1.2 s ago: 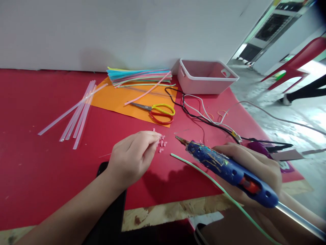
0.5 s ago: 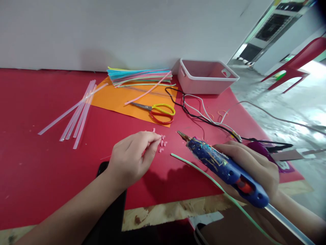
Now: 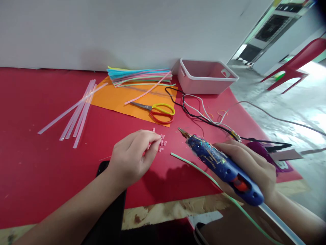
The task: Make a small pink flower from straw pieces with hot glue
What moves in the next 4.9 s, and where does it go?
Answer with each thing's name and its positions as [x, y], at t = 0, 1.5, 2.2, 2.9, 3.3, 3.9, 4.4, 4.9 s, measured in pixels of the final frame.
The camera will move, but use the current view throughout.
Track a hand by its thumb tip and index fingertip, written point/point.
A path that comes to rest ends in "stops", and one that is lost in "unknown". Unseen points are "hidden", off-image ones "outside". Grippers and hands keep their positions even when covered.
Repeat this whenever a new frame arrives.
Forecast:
blue hot glue gun: [220, 165] [201, 169] [199, 167] [218, 145] [198, 140] [210, 134] stops
light green pipe cleaner: [223, 191] [223, 191] [223, 191] [223, 191] [223, 191] [178, 164] [297, 237] [236, 194]
thin floral wire: [105, 158] [103, 160] [162, 136] [103, 159] [104, 147] [111, 182] [120, 230] [149, 189]
left hand: [157, 142]/[157, 140] [158, 141]/[155, 141] [158, 142]/[156, 139] [151, 139]/[152, 136] [151, 138]/[152, 136] [155, 128]/[154, 128] [163, 147]/[157, 154] [173, 151]/[171, 156]
right hand: [213, 165]/[211, 152] [205, 168]/[197, 155] [205, 166]/[196, 154] [222, 150]/[215, 138] [213, 138]/[199, 134] [187, 162]/[188, 169] [215, 152]/[210, 151] [204, 135]/[201, 139]

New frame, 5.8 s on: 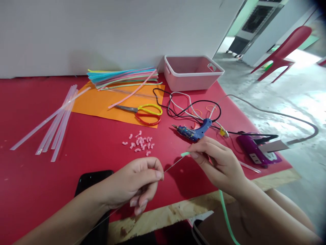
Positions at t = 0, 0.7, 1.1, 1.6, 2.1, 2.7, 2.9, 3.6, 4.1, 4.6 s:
light green pipe cleaner: [221, 195] [224, 193] [226, 196] [186, 164] [183, 169] [185, 168] [185, 169] [184, 171] stops
thin floral wire: [111, 214] [112, 214] [110, 217] [118, 218] [118, 220] [118, 217] [118, 218] [117, 216] [114, 214] [109, 211]
left hand: [162, 175]/[158, 180] [162, 176]/[159, 181] [163, 179]/[160, 183] [164, 182]/[162, 188] [167, 185]/[162, 191] [165, 183]/[161, 189] [164, 184]/[162, 189] [165, 184]/[162, 190] [161, 185]/[161, 191] [161, 183]/[163, 189]
right hand: [194, 153]/[188, 154] [194, 154]/[186, 154] [195, 161]/[186, 159] [197, 163]/[184, 163] [192, 169]/[180, 168] [192, 172]/[181, 166] [193, 171]/[182, 168] [193, 172]/[185, 172] stops

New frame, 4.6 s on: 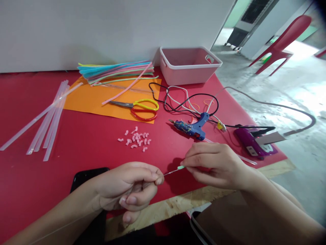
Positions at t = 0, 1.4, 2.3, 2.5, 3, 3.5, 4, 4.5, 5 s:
light green pipe cleaner: [181, 167] [183, 170] [172, 172] [171, 172] [171, 173] [173, 166] [168, 149] [166, 136] [165, 135]
thin floral wire: [102, 209] [172, 178] [157, 187] [158, 186] [159, 189] [166, 202] [167, 188] [171, 170] [176, 169]
left hand: [157, 178]/[158, 184] [164, 187]/[160, 191] [169, 172]/[164, 172] [167, 172]/[163, 173] [167, 176]/[163, 176] [171, 170]/[168, 171] [169, 153]/[164, 155] [165, 141]/[161, 139] [163, 137]/[164, 136]
right hand: [190, 169]/[182, 168] [192, 170]/[187, 172] [184, 169]/[177, 176] [183, 169]/[177, 175] [183, 169]/[176, 177] [185, 163]/[176, 170] [177, 146]/[170, 146] [177, 143]/[173, 143] [177, 143]/[173, 146]

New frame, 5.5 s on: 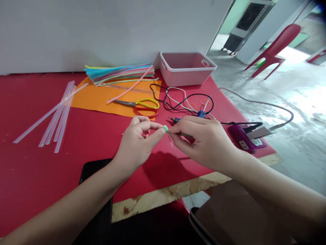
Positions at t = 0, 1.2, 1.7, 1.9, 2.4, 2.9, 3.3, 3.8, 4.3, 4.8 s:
light green pipe cleaner: [166, 128] [168, 129] [169, 131] [169, 131] [167, 130] [168, 131] [168, 129] [167, 130] [167, 132] [168, 134]
thin floral wire: [174, 150] [177, 164] [177, 169] [177, 169] [176, 169] [177, 169] [178, 168] [181, 169] [181, 168] [182, 166]
left hand: [164, 130]/[164, 129] [166, 135]/[165, 133] [166, 136]/[167, 136] [166, 136]/[167, 136] [165, 134]/[165, 135] [165, 136]/[167, 135] [165, 135]/[166, 135] [164, 134]/[165, 132] [165, 134]/[165, 133] [164, 136]/[167, 139]
right hand: [175, 135]/[172, 137] [174, 131]/[174, 131] [177, 131]/[175, 133] [177, 129]/[174, 131] [178, 131]/[171, 132] [177, 130]/[174, 135] [176, 129]/[174, 132] [176, 135]/[171, 137] [174, 137]/[173, 141] [174, 138]/[172, 140]

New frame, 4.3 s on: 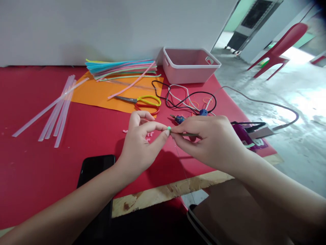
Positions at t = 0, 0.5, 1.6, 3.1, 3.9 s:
light green pipe cleaner: [169, 129] [170, 132] hidden [174, 174] [165, 137]
thin floral wire: [183, 165] [183, 164] [186, 167] [186, 130] [171, 132]
left hand: [167, 132]/[167, 130] [166, 133]/[169, 136] [170, 140]/[170, 145] [160, 108]/[161, 121] [158, 119]/[157, 127]
right hand: [177, 134]/[175, 138] [176, 136]/[174, 138] [175, 144]/[175, 147] [157, 134]/[161, 154] [173, 154]/[168, 167]

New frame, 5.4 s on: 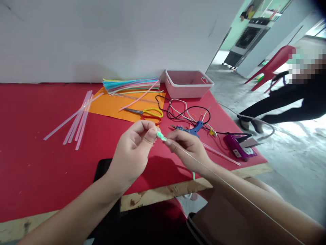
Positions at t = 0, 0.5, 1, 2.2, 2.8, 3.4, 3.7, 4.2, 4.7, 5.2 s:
light green pipe cleaner: [161, 137] [166, 148] [164, 145] [162, 139] [171, 143] [159, 143] [163, 138] [167, 146] [154, 139] [159, 143]
thin floral wire: [224, 182] [173, 144] [194, 184] [206, 180] [189, 171] [206, 163] [207, 180] [199, 197] [206, 187] [177, 185]
left hand: [158, 127]/[156, 134] [155, 134]/[153, 139] [153, 135]/[153, 143] [157, 130]/[156, 137] [159, 143]/[160, 148] [154, 124]/[152, 130] [150, 130]/[150, 135] [148, 134]/[150, 137] [150, 128]/[146, 135] [164, 134]/[157, 137]
right hand: [165, 141]/[166, 145] [177, 163]/[171, 163] [174, 141]/[171, 143] [168, 137]/[167, 139] [183, 132]/[182, 132] [160, 167]/[157, 170] [175, 132]/[175, 136] [182, 159]/[181, 162] [165, 145]/[166, 149] [170, 150]/[166, 147]

